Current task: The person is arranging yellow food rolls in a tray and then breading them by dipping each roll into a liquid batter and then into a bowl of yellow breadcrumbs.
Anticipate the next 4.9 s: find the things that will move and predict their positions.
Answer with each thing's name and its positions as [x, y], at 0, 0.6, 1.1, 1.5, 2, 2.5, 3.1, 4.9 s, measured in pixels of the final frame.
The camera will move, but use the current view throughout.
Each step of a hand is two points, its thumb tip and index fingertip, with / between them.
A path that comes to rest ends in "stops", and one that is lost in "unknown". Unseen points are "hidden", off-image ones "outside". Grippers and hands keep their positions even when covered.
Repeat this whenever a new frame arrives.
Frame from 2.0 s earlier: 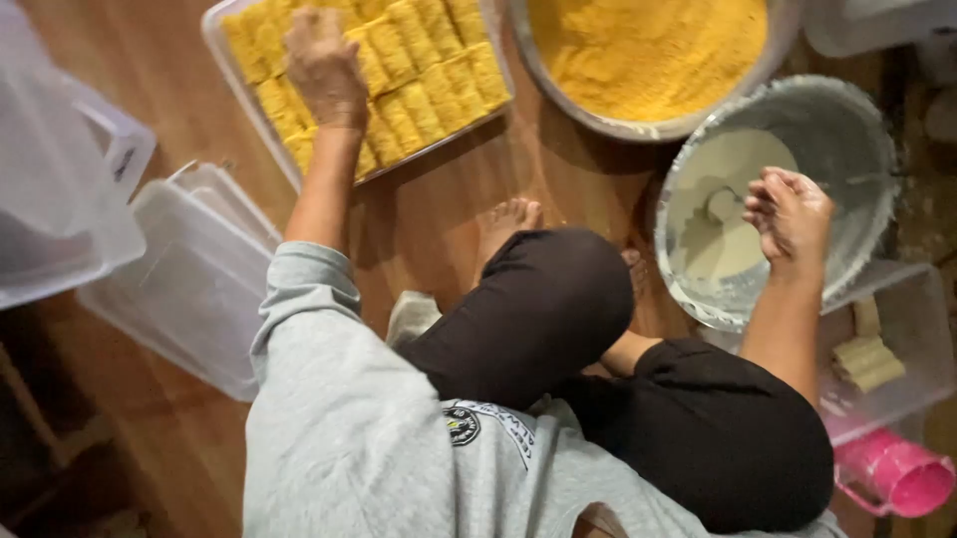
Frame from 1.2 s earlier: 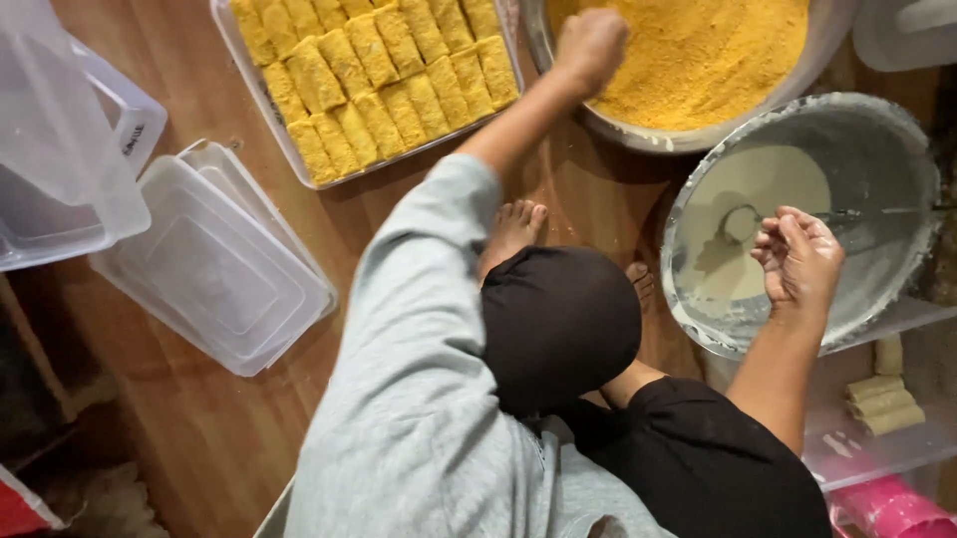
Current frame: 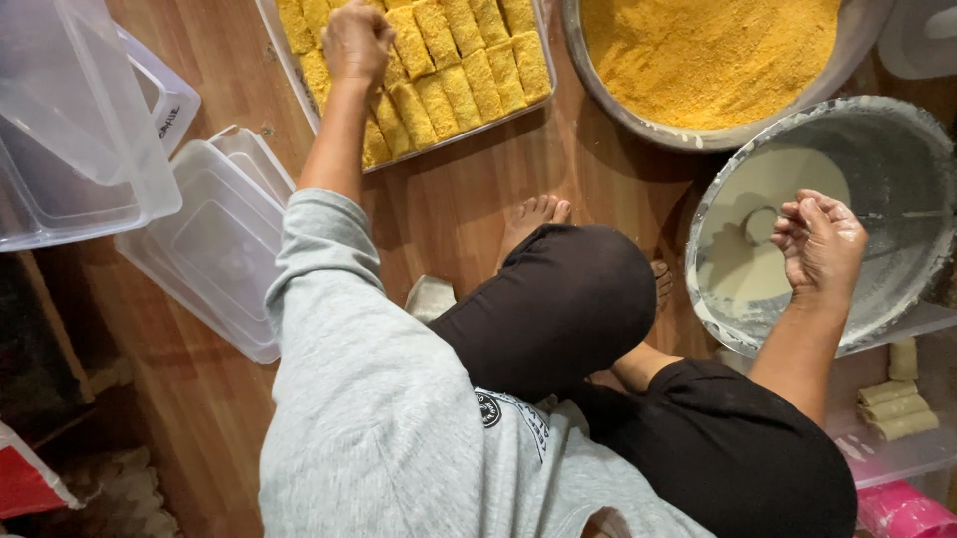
left hand: [385, 36]/[394, 42] [386, 41]/[373, 55] [380, 49]/[361, 55] [629, 46]/[625, 47] [625, 47]/[628, 55] [388, 121]/[391, 125] [380, 116]/[394, 128] [703, 34]/[695, 42]
right hand: [810, 200]/[811, 193] [801, 204]/[801, 196] [801, 204]/[802, 197] [813, 205]/[811, 200] [810, 212]/[812, 207] [805, 210]/[807, 203] [805, 214]/[807, 205] [786, 235]/[794, 223]

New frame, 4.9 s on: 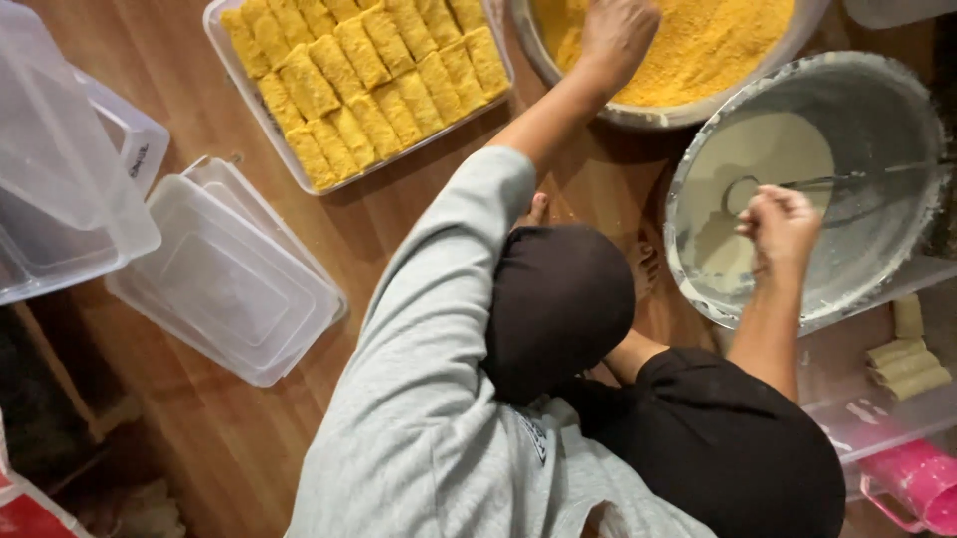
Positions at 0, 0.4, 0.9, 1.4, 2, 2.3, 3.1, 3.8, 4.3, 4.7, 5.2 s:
food roll: hidden hidden hidden [864, 448] [864, 448] [855, 440] [936, 465] hidden hidden [809, 253] [869, 277]
left hand: [642, 16]/[636, 25] [465, 31]/outside [466, 41]/[431, 7] [871, 324]/[956, 268] [923, 357]/outside [898, 347]/outside [925, 335]/outside [899, 290]/[942, 262] [897, 276]/[940, 251] [901, 305]/[942, 276] [893, 323]/outside
right hand: [756, 203]/[763, 190] [744, 203]/[746, 194] [778, 231]/[777, 225] [839, 301]/[840, 297] [789, 409]/[781, 405] [770, 412]/[777, 379] [856, 427]/[862, 417] [784, 258]/[793, 249] [784, 267]/[768, 266] [784, 247]/[778, 232] [872, 247]/[843, 240]

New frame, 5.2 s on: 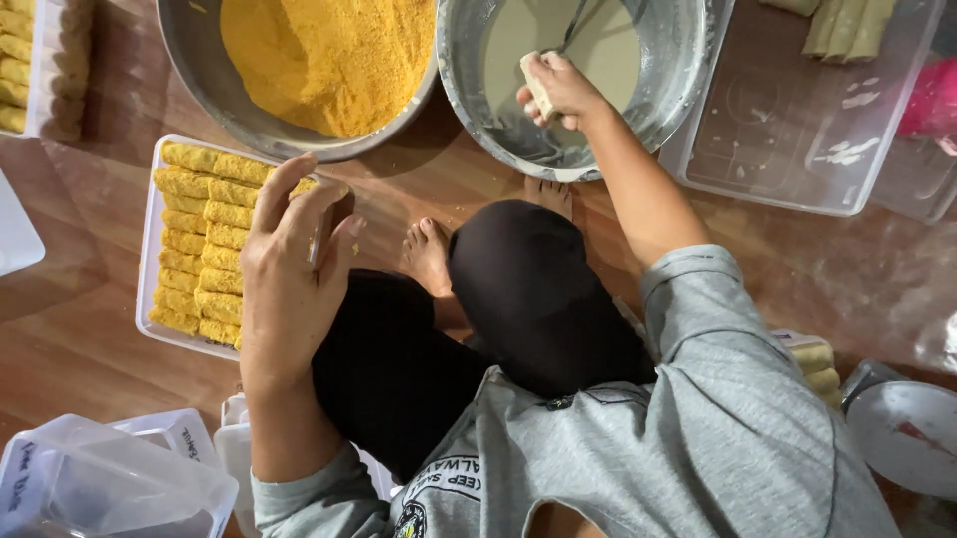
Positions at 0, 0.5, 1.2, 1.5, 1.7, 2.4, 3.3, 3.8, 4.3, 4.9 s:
food roll: [537, 85] [543, 107] [537, 107] [540, 103] [524, 85] [338, 18] [255, 51] [255, 51] [270, 79] [285, 108]
left hand: [351, 232]/[343, 195] [353, 247]/[338, 215] [349, 254]/[336, 223] [345, 258]/[335, 226] [337, 263]/[326, 227] [242, 171]/[241, 148] unknown
right hand: [533, 56]/[526, 68] [534, 82]/[529, 80] [537, 78]/[526, 73] [544, 50]/[519, 98] [519, 116]/[514, 72] [337, 7]/[345, 7] [427, 2]/[430, 7] [482, 55]/[485, 59] [489, 56]/[491, 59] [477, 51]/[477, 52]

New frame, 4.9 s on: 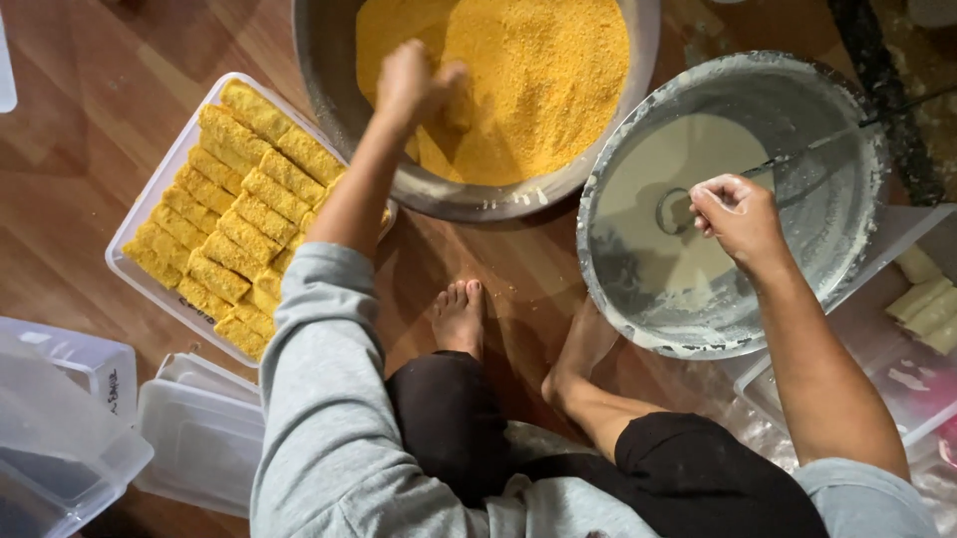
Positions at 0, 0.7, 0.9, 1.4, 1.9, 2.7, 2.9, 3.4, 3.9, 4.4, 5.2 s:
food roll: [453, 102] [465, 95] [468, 93] [393, 99] [189, 247] [221, 256] [221, 259] hidden hidden hidden hidden
food roll: [918, 266] [918, 266] [918, 266] [918, 266] [918, 266] [918, 266] [918, 266] [918, 266] [918, 266] [918, 266] outside
left hand: [458, 74]/[428, 63] [470, 137]/[465, 92] [470, 113]/[466, 82] [409, 108]/[401, 86] [208, 244]/[206, 250] [213, 255]/[203, 266] [202, 259]/[208, 262] [260, 233]/[228, 216] [470, 180]/[426, 128] [847, 255]/[905, 194] [828, 239]/[874, 189]
right hand: [697, 198]/[695, 197] [689, 202]/[685, 201] [684, 201]/[682, 200] [644, 180]/[641, 181] [630, 185]/[627, 185] [623, 187]/[621, 187] [628, 180]/[627, 178] [722, 148]/[721, 144] [830, 157]/[827, 153] outside [956, 241]/outside

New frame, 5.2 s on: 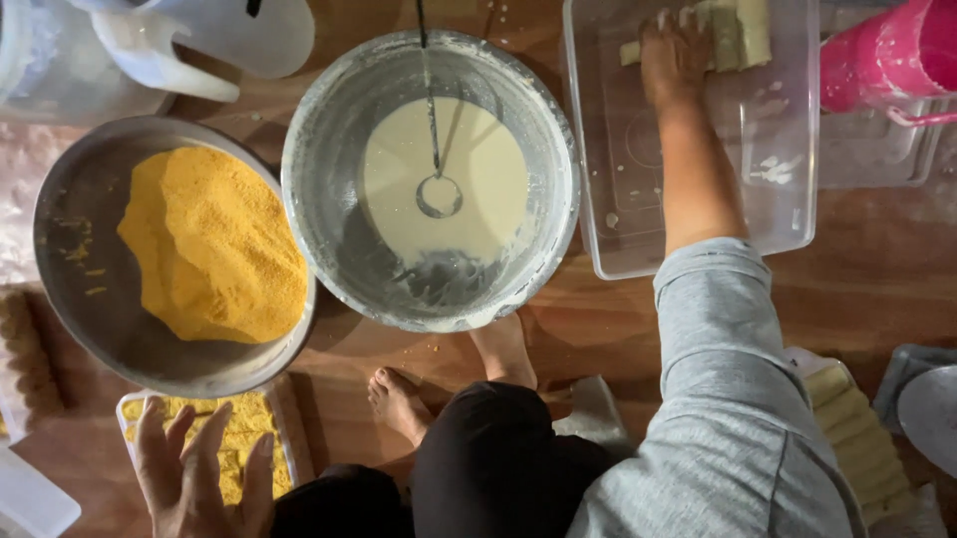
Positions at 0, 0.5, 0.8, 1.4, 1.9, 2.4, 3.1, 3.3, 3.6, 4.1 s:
food roll: [637, 52] [480, 143] [452, 177] [412, 225] [395, 195] [403, 216] [396, 242] [413, 238] [344, 222] [127, 293]
left hand: [265, 439]/[224, 414] [231, 445]/[182, 424] [214, 480]/[155, 466] [195, 503]/[137, 486] outside outside outside outside outside [205, 330]/[234, 315]
right hand: [652, 39]/[659, 20] [484, 172]/[492, 160] [424, 200]/[428, 198] [395, 240]/[401, 232] [366, 243]/[369, 214] [360, 220]/[366, 236] [336, 246]/[365, 268] [393, 281]/[392, 260] [334, 256]/[325, 247] [157, 230]/[159, 235]

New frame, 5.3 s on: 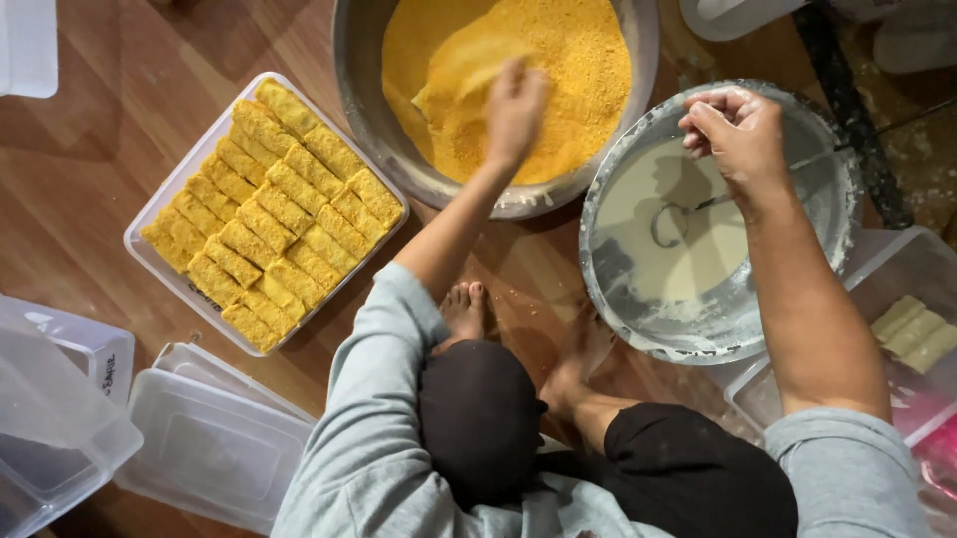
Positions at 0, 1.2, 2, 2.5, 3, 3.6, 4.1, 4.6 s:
food roll: hidden [499, 62] [466, 92] [481, 64] [217, 216] [187, 246] [193, 245] [185, 252]
left hand: [543, 80]/[537, 60] [509, 100]/[501, 66] [467, 94]/[456, 99] [493, 77]/[480, 61] [235, 212]/[220, 202] [206, 241]/[183, 244] [181, 246]/[170, 253] [190, 252]/[177, 261]
right hand: [697, 110]/[693, 105] [713, 122]/[706, 117] [708, 129]/[702, 123] [682, 124]/[680, 116] [728, 133]/[726, 125] [686, 156]/[686, 147] [685, 148]/[685, 139] [686, 141]/[686, 131]

